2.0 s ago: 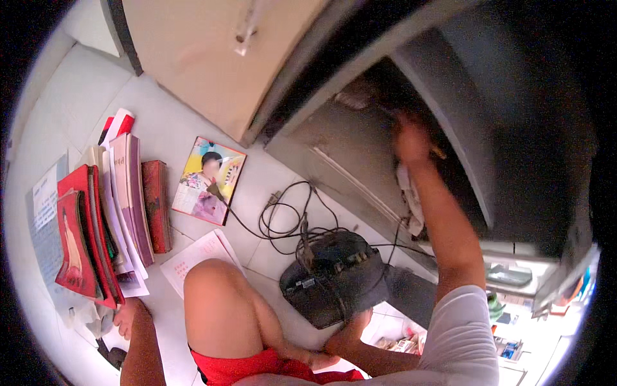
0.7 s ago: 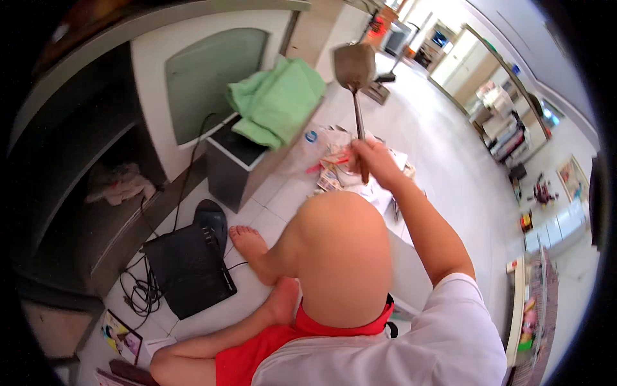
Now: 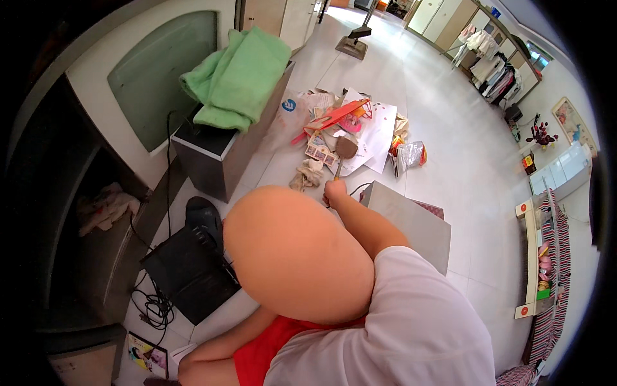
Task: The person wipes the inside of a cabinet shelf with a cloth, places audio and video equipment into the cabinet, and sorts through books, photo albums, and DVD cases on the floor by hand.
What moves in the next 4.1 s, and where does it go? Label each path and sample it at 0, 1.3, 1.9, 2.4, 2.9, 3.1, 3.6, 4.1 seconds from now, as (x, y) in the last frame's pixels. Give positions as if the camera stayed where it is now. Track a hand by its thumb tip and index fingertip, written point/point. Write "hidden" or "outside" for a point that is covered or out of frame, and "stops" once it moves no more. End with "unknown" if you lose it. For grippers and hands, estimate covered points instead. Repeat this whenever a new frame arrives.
beige cleaning cloth: (106, 207) (98, 205) (148, 149) (125, 184) (106, 224) (100, 240) (89, 263) (89, 217)
left hand: (314, 277)/(317, 255) outside outside outside outside outside outside outside
right hand: (324, 181)/(327, 182) (90, 225)/(93, 201) (101, 166)/(100, 153) (85, 191)/(84, 180) (67, 233)/(68, 224) (78, 257)/(77, 250) (94, 273)/(90, 273) (83, 217)/(77, 213)

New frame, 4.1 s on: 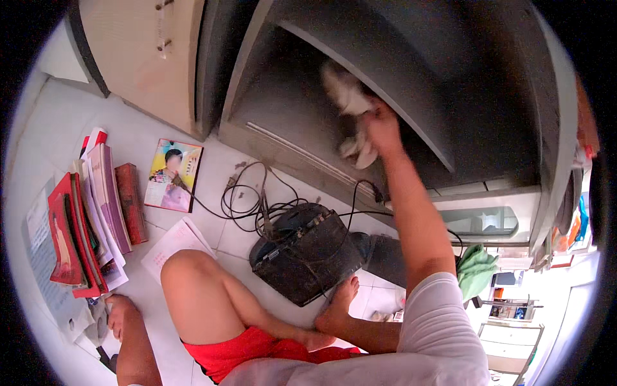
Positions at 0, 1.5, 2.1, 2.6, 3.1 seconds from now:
beige cleaning cloth: (351, 106) (394, 172) (322, 126) (354, 135) (334, 128)
left hand: (104, 293)/(109, 312) (115, 276)/(116, 296) (113, 282)/(113, 299) (114, 278)/(111, 292) (111, 301)/(108, 314)
right hand: (364, 109)/(365, 96) (393, 176)/(398, 169) (322, 149)/(323, 134) (357, 147)/(359, 134) (320, 95)/(328, 81)

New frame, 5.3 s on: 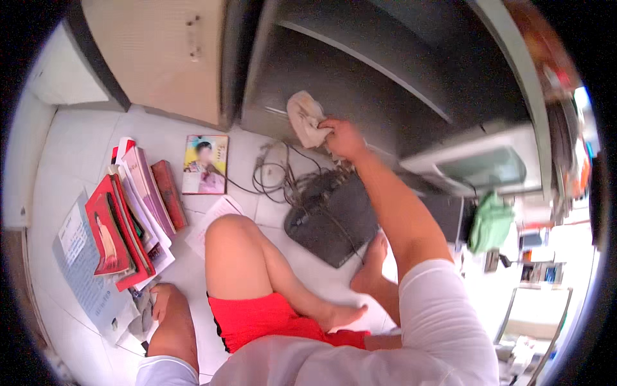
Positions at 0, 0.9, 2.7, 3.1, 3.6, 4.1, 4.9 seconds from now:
beige cleaning cloth: (310, 122) (402, 240) (410, 279) stops
green towel: (491, 222) (491, 222) (491, 222) (490, 224) (488, 223) (489, 232) (478, 284)
silver amplifier: (446, 220) (446, 220) (446, 220) (446, 220) (446, 220) (443, 235) (454, 227)
left hand: (337, 328)/(365, 317) (164, 288)/(159, 287) (321, 201)/(304, 174) (401, 213)/(408, 187) (473, 225)/(485, 199) (474, 216)/(471, 191) (450, 236)/(469, 202)
right hand: (330, 136)/(320, 127) (410, 238)/(406, 224) (425, 258)/(421, 243) (472, 230)/(486, 227) (478, 232)/(482, 237) (492, 239)/(488, 232) (478, 287)/(476, 284)

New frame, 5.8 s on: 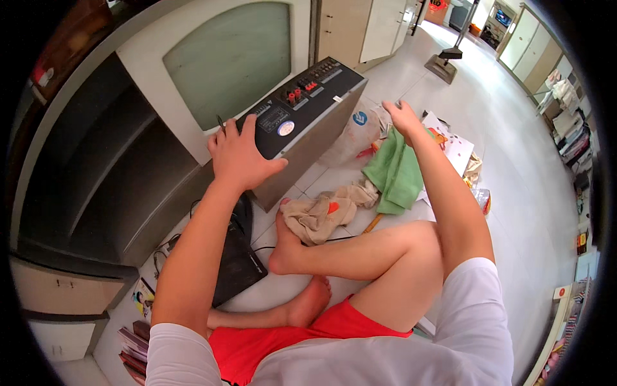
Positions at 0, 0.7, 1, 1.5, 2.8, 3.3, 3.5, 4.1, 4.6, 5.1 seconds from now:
silver amplifier: (301, 130) (271, 137) (252, 138) (249, 134) (251, 139) (223, 124) (199, 150) (163, 229) (130, 189) (118, 186)
left hand: (277, 158)/(250, 112) (215, 207)/(189, 157) (211, 221)/(177, 177) (210, 221)/(175, 187) (189, 218)/(203, 213) (153, 250)/(169, 233) (130, 291)/(137, 263) (90, 312)/(98, 283) (57, 256)/(71, 233) (44, 227)/(58, 211)
right hand: (387, 101)/(405, 100) (355, 104)/(346, 117) (338, 90)/(326, 104) (338, 87)/(327, 97) (351, 91)/(335, 90) (370, 54)/(349, 52) (377, 57)/(340, 51) (246, 134)/(228, 144) (219, 123)/(212, 139) (161, 128)/(173, 132)

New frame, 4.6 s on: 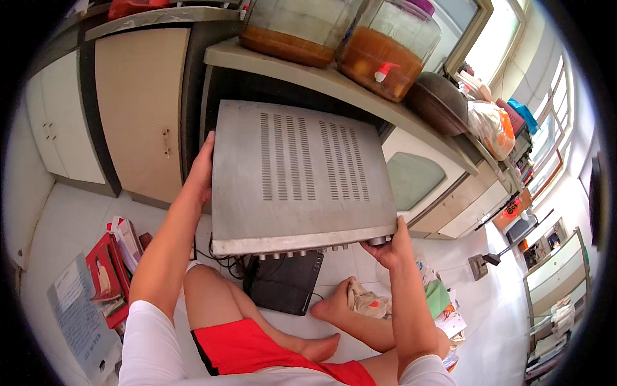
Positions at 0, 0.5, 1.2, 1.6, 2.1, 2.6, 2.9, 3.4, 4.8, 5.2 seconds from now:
silver amplifier: (301, 179) (295, 165) (301, 152) (298, 147) (291, 133) (302, 115) (294, 122) (298, 125) stops
black power cord: (327, 198) (327, 198) (327, 198) (327, 198) (327, 198) (327, 198) (327, 198) (267, 203) (288, 247) (302, 244)
left hand: (212, 129)/(234, 137) (222, 98)/(234, 109) (221, 89)/(233, 99) (244, 119)/(221, 97) (255, 102)/(229, 90) (259, 84)/(237, 73) (258, 91)/(237, 82) (267, 220)/(257, 213) (274, 253)/(273, 251) (278, 253)/(278, 246)
right hand: (397, 215)/(378, 215) (387, 192)/(377, 194) (381, 162)/(375, 170) (380, 151)/(372, 162) (353, 127)/(349, 132) (347, 115)/(350, 116) (339, 122)/(349, 118) (307, 245)/(305, 238) (318, 192)/(307, 190) (340, 188)/(331, 186)

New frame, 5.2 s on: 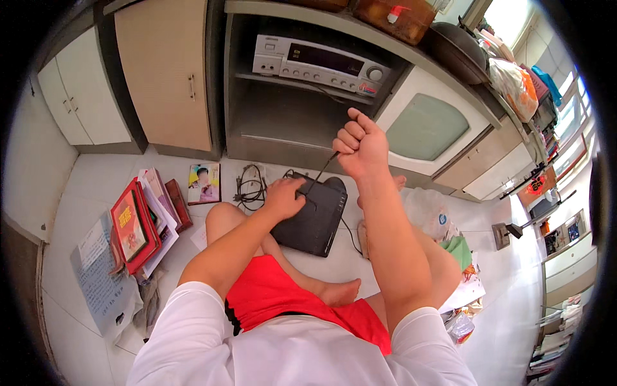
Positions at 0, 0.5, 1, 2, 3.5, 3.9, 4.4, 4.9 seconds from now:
black power cord: (323, 170) (316, 147) (350, 131) (306, 185) (244, 64) (238, 63) (251, 59) (237, 59)
left hand: (301, 187)/(301, 181) (311, 131)/(311, 137) (319, 91)/(328, 95) (217, 144)/(224, 144) (268, 94)/(256, 93) (254, 65)/(258, 80) (248, 52)/(252, 55) (240, 61)/(253, 56)
right hand: (358, 111)/(350, 109) (302, 171)/(303, 155) (317, 183)/(314, 184) (372, 196)/(369, 196) (266, 58)/(264, 62) (250, 27)/(249, 31) (249, 35)/(253, 29) (246, 52)/(250, 51)

